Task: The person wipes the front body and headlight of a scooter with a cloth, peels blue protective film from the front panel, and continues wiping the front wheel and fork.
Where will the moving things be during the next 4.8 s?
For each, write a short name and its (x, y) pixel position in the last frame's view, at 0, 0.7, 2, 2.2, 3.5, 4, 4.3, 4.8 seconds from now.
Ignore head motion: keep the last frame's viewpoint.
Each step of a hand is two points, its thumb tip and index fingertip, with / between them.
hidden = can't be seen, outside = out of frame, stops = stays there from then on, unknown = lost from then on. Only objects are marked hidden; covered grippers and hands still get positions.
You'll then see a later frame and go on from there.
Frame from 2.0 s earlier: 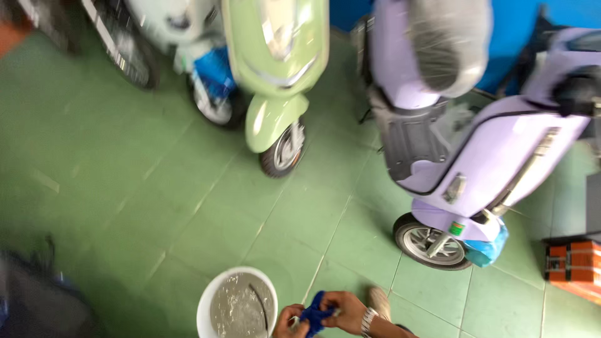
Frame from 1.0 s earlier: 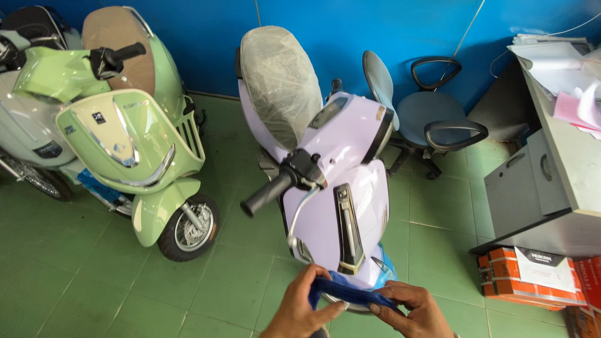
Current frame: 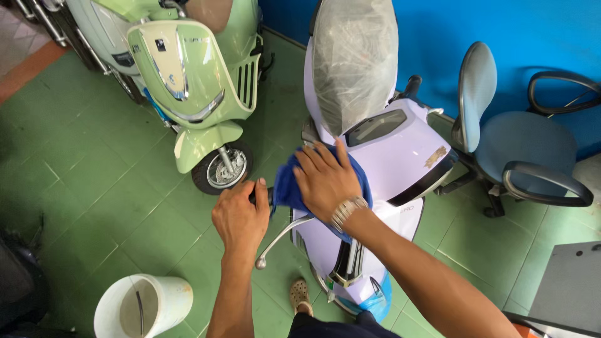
dark blue cloth: (293, 186) (368, 156) (373, 139) (377, 156) (385, 149) (355, 108) (365, 120) (277, 199)
left hand: (262, 182)/(256, 196) (261, 174)/(257, 182) (343, 168)/(333, 154) (355, 160)/(343, 145) (377, 135)/(361, 135) (367, 145)/(356, 140) (346, 164)/(341, 156) (256, 297)/(254, 287)
right hand: (300, 176)/(301, 156) (362, 123)/(363, 126) (346, 175)/(342, 137) (369, 126)/(358, 112) (395, 160)/(389, 153) (349, 96)/(344, 97) (338, 140)/(332, 149) (271, 274)/(238, 257)

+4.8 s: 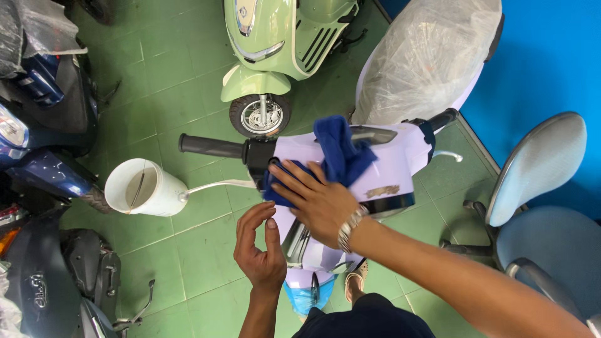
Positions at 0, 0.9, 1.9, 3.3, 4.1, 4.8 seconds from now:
dark blue cloth: (331, 160) (261, 272) (265, 199) (329, 207) (299, 263) (299, 269)
left hand: (271, 218)/(274, 210) (249, 258)/(252, 243) (280, 198)/(267, 175) (356, 234)/(363, 217) (297, 276)/(304, 269) (296, 272)/(302, 268)
right hand: (290, 213)/(275, 184) (269, 271)/(276, 257) (322, 279)/(321, 271) (323, 306)/(324, 302) (346, 273)/(347, 264) (327, 307)/(331, 307)

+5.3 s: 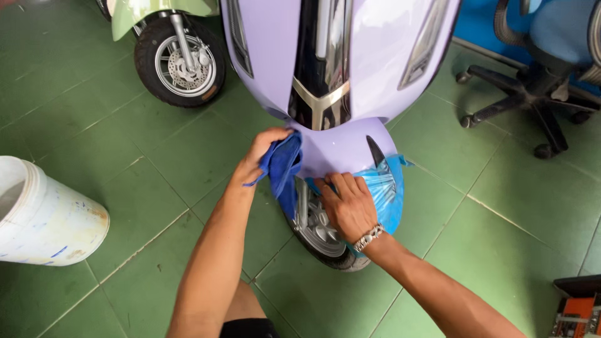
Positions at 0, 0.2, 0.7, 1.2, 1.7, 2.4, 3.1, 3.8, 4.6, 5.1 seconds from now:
dark blue cloth: (284, 167) (278, 223) (294, 214) (307, 236) (306, 221) (280, 209) (311, 240) (364, 299) (334, 246) (406, 263)
blue protective plastic film: (380, 192) (380, 192) (347, 192) (351, 192) (361, 188) (364, 186) (357, 196) (362, 194) (378, 206) (377, 192)
left hand: (288, 130)/(294, 139) (293, 189)/(297, 192) (305, 187)/(302, 189) (321, 200)/(303, 190) (323, 184)/(316, 190) (320, 216)/(312, 220) (315, 215)/(318, 207) (369, 263)/(362, 260) (392, 267)/(385, 265) (423, 239)/(408, 234)
right hand: (324, 197)/(316, 178) (329, 211)/(326, 189) (337, 220)/(346, 188) (336, 225)/(350, 187) (342, 224)/(353, 186) (331, 202)/(321, 189) (342, 222)/(335, 213) (360, 231)/(355, 222) (412, 263)/(409, 257) (457, 256)/(455, 243)

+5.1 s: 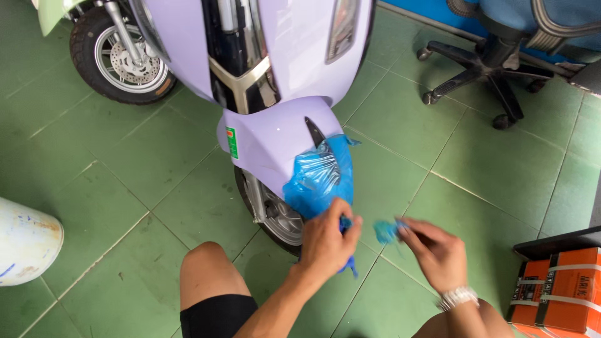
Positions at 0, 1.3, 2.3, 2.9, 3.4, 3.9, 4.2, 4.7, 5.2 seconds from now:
dark blue cloth: (347, 244) (312, 265) (330, 234) (370, 173) (380, 178) (374, 170) (369, 163) (363, 134) (340, 159)
blue protective plastic film: (321, 177) (330, 188) (313, 152) (322, 128) (318, 149) (326, 146) (340, 132) (331, 123) (315, 134)
left hand: (361, 217)/(348, 214) (325, 228)/(320, 231) (336, 187)/(330, 200) (357, 138)/(349, 153) (373, 161)/(369, 165) (373, 189)/(365, 185) (365, 145)/(359, 152) (342, 109)/(345, 120) (324, 136)/(326, 147)
right hand: (404, 234)/(402, 221) (349, 225)/(348, 236) (363, 205)/(364, 216) (401, 178)/(396, 201) (339, 141)/(346, 154) (363, 138)/(362, 135) (368, 138)/(365, 145) (374, 151)/(372, 149) (349, 169)/(350, 164)

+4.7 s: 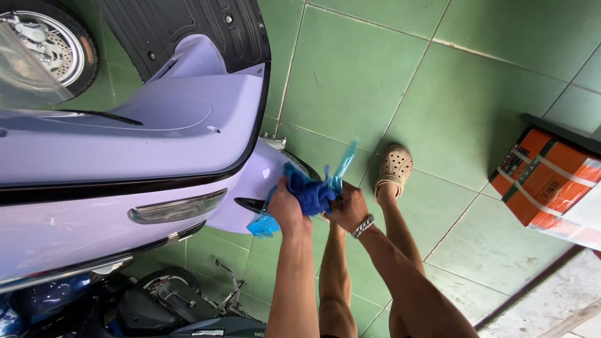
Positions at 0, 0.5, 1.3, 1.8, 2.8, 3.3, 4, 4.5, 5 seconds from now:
dark blue cloth: (312, 194) (296, 276) (298, 271) (293, 290) (285, 301) (290, 296) (288, 309) stops
blue protective plastic film: (277, 207) (269, 241) (254, 257) (254, 259) (258, 262) (261, 257) (263, 262) stops
left hand: (280, 176)/(289, 174) (276, 251)/(283, 256) (275, 250)/(281, 263) (278, 267)/(283, 279) (276, 265)/(275, 267) (283, 262)/(279, 264) (279, 274)/(282, 281) stops
right hand: (331, 198)/(329, 194) (309, 257)/(309, 248) (310, 280)/(315, 265) (279, 238)/(283, 242) (285, 249)/(296, 249) (293, 247)/(289, 248) (291, 235)/(300, 237) (302, 247)/(298, 235) (305, 260)/(310, 254)

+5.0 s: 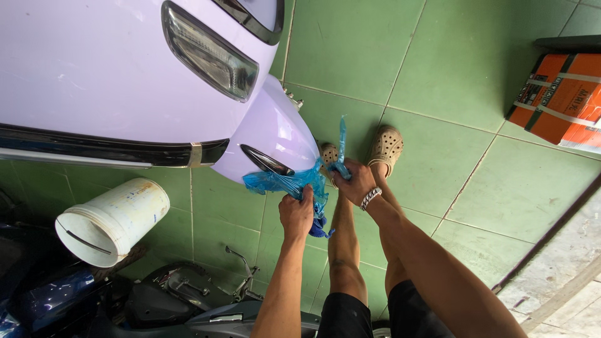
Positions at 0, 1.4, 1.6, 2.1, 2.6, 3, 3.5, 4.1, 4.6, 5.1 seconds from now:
dark blue cloth: (318, 227) (328, 253) (319, 260) (279, 216) (314, 246) (237, 194) (279, 207) (266, 204) (252, 196) (227, 191)
blue protective plastic film: (289, 182) (290, 197) (287, 195) (288, 195) (293, 195) (289, 195) (291, 193) (289, 195) stops
left hand: (307, 186)/(311, 199) (312, 215)/(317, 226) (312, 223)/(310, 238) (260, 189)/(263, 197) (282, 216)/(285, 212) (259, 184)/(257, 188) (254, 190)/(266, 192) (246, 186)/(247, 187) (250, 186)/(246, 184) (245, 184)/(241, 186)
right hand: (332, 174)/(336, 170) (299, 189)/(304, 203) (294, 196)/(299, 202) (297, 199)/(308, 205) (301, 201)/(309, 200) (304, 198)/(314, 200) stops

